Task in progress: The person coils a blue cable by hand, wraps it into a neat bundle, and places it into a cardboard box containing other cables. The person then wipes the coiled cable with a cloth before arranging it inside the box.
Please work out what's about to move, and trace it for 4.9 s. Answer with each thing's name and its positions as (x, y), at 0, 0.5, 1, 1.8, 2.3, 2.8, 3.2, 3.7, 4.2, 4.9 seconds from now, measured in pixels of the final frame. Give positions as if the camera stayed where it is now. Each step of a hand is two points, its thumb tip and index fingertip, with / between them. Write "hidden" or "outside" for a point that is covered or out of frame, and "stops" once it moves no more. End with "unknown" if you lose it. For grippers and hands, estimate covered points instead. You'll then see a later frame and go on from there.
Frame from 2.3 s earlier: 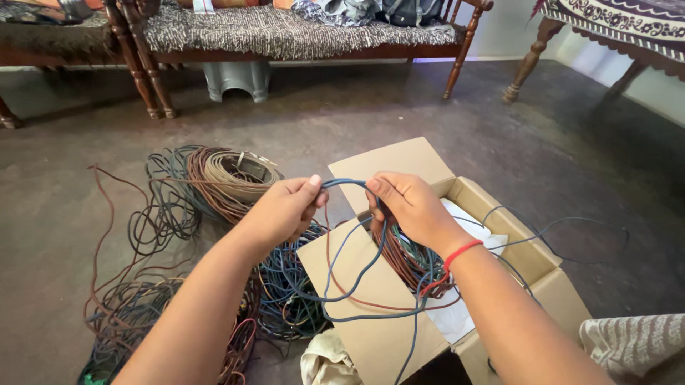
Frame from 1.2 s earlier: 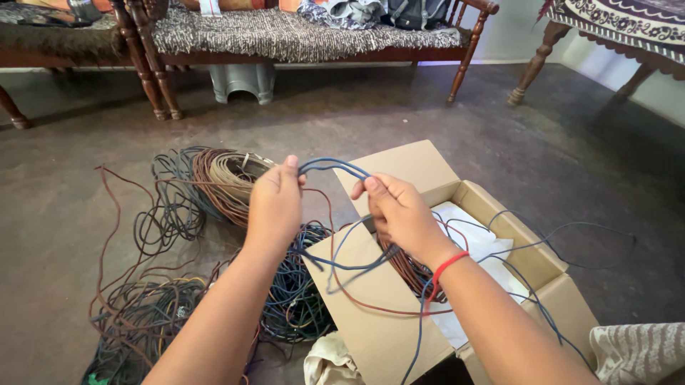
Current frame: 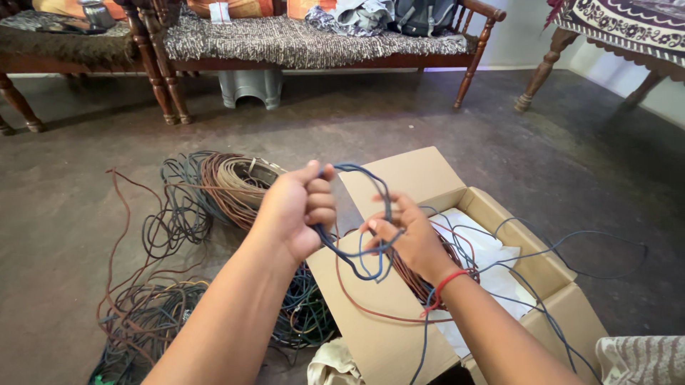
blue cable: (359, 209) (290, 169) (272, 157) (316, 191) (367, 196) (301, 149) (350, 190) (318, 174) (229, 146) (329, 227)
left hand: (316, 160)/(325, 171) (246, 96)/(256, 102) (253, 119)/(239, 99) (337, 193)/(337, 189) (381, 202)/(391, 230) (284, 126)/(293, 163) (320, 171)/(297, 203) (304, 144)/(326, 147) (250, 142)/(231, 121) (327, 188)/(340, 196)
right hand: (376, 222)/(374, 202) (374, 207)/(367, 193) (327, 255)/(316, 230) (345, 236)/(349, 224) (383, 209)/(387, 202) (392, 212)/(388, 216) (425, 171)/(411, 175) (365, 248)/(364, 242) (336, 270)/(316, 243) (337, 250)/(348, 245)

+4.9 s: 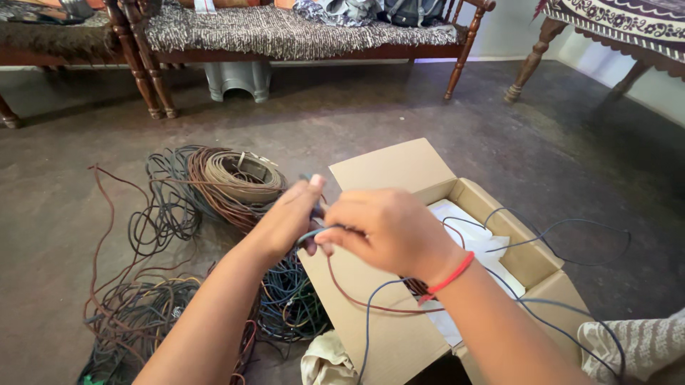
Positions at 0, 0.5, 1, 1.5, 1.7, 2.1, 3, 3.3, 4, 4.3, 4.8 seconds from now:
blue cable: (316, 219) (358, 193) (329, 177) (262, 143) (232, 148) (228, 166) (300, 191) (301, 205) (365, 200) (353, 174) (284, 137)
left hand: (314, 180)/(328, 189) (347, 185)/(387, 193) (283, 129)/(336, 130) (184, 90)/(243, 91) (142, 83)/(205, 78) (146, 110)/(180, 122) (347, 195)/(342, 194) (349, 213)/(343, 220) (356, 195)/(388, 209) (327, 138)/(378, 146) (196, 76)/(256, 76)
right hand: (322, 242)/(334, 237) (392, 172)/(391, 170) (394, 180)/(383, 182) (372, 211)/(374, 234) (374, 213)/(369, 231) (329, 266)/(328, 266) (343, 258)/(358, 244) (372, 239)/(372, 227) (388, 171)/(389, 166) (392, 171)/(385, 173) (343, 233)/(340, 188)

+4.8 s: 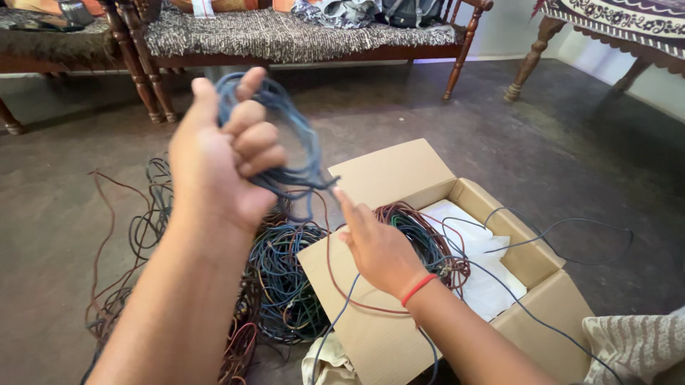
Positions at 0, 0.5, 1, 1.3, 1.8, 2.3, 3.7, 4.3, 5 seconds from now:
blue cable: (284, 139) (248, 175) (274, 185) (298, 189) (348, 210) (329, 216) (355, 190) (213, 181) (271, 201)
left hand: (196, 79)/(256, 79) (266, 150)/(275, 157) (332, 194)/(319, 175) (352, 200)/(347, 212) (360, 232)/(345, 248) (323, 189)/(356, 214) (315, 118)/(372, 139) (105, 133)/(150, 138) (324, 198)/(300, 189)
right hand: (343, 235)/(340, 190) (320, 271)/(318, 261) (346, 241)/(334, 234) (366, 217)/(367, 211) (376, 211)/(383, 210) (371, 202)/(383, 192) (373, 220)/(374, 191) (329, 280)/(321, 269) (350, 241)/(341, 235)

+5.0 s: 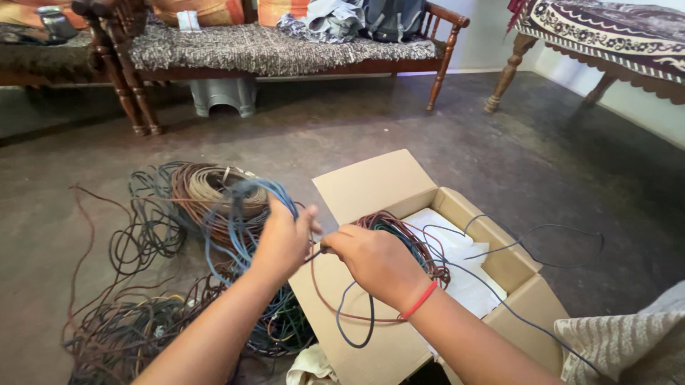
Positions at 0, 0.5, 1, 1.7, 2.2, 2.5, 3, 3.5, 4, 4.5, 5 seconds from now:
blue cable: (257, 214) (288, 230) (205, 182) (377, 219) (268, 136) (178, 143) (224, 178) (245, 184) (217, 175) (282, 206) (276, 211)
left hand: (310, 210)/(286, 201) (359, 234)/(339, 235) (275, 165)/(240, 176) (372, 246)/(395, 230) (213, 87)/(245, 86) (81, 89)/(111, 98) (168, 126)/(191, 129) (196, 128)/(221, 134) (197, 140)/(207, 156) (326, 197)/(316, 198) (321, 202)/(312, 211)
right hand: (335, 252)/(326, 247) (355, 255)/(354, 250) (362, 215)/(353, 217) (402, 186)/(391, 200) (358, 217)/(362, 203) (340, 244)/(319, 225) (364, 227)/(350, 213) (380, 209)/(370, 199) (330, 251)/(328, 236) (335, 257)/(346, 261) (326, 273)/(328, 266)

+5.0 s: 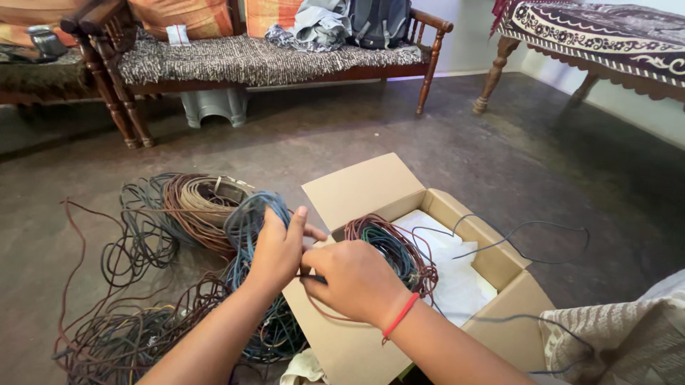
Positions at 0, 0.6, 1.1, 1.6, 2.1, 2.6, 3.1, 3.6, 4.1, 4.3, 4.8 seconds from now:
blue cable: (255, 222) (255, 207) (238, 230) (330, 240) (316, 211) (234, 171) (151, 213) (238, 214) (331, 216) (335, 222) (320, 216)
left hand: (301, 211)/(294, 221) (317, 233)/(283, 207) (286, 205)/(285, 228) (281, 201)/(359, 236) (221, 157)/(332, 181) (75, 135)/(178, 173) (44, 160)/(120, 171) (280, 192)/(280, 194) (342, 224)/(342, 248) (341, 226)/(343, 253) (264, 178)/(351, 210)
right hand: (304, 281)/(306, 274) (318, 278)/(325, 251) (335, 235)/(334, 227) (359, 209)/(366, 231) (362, 203)/(360, 229) (333, 269)/(336, 250) (319, 283)/(312, 273) (311, 262)/(318, 253) (347, 229)/(358, 218) (355, 221)/(369, 212) (363, 194)/(359, 187)

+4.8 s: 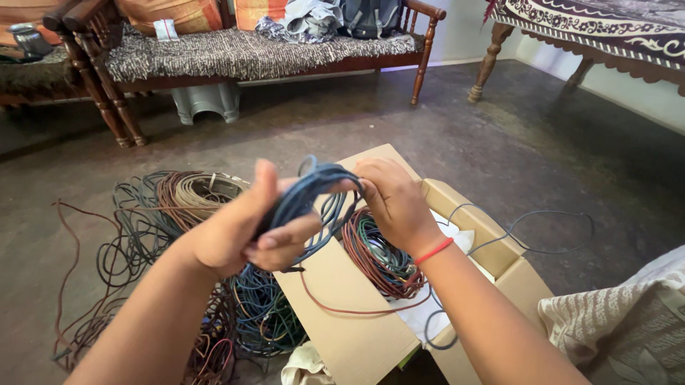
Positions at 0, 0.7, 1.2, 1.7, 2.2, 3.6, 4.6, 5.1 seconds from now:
blue cable: (316, 203) (177, 153) (145, 207) (280, 205) (254, 188) (276, 157) (200, 214) (229, 237)
left hand: (259, 162)/(347, 196) (17, 112)/(122, 144) (134, 151)/(173, 171) (319, 195)/(328, 202) (306, 174)/(303, 185) (169, 110)/(282, 121) (251, 168)/(256, 187) (304, 212)/(279, 231)
right hand: (359, 181)/(354, 174) (318, 238)/(311, 228) (276, 279)/(275, 270) (316, 255)/(323, 241) (330, 226)/(337, 197) (367, 208)/(368, 207) (289, 288)/(285, 283) (290, 285)/(288, 275)

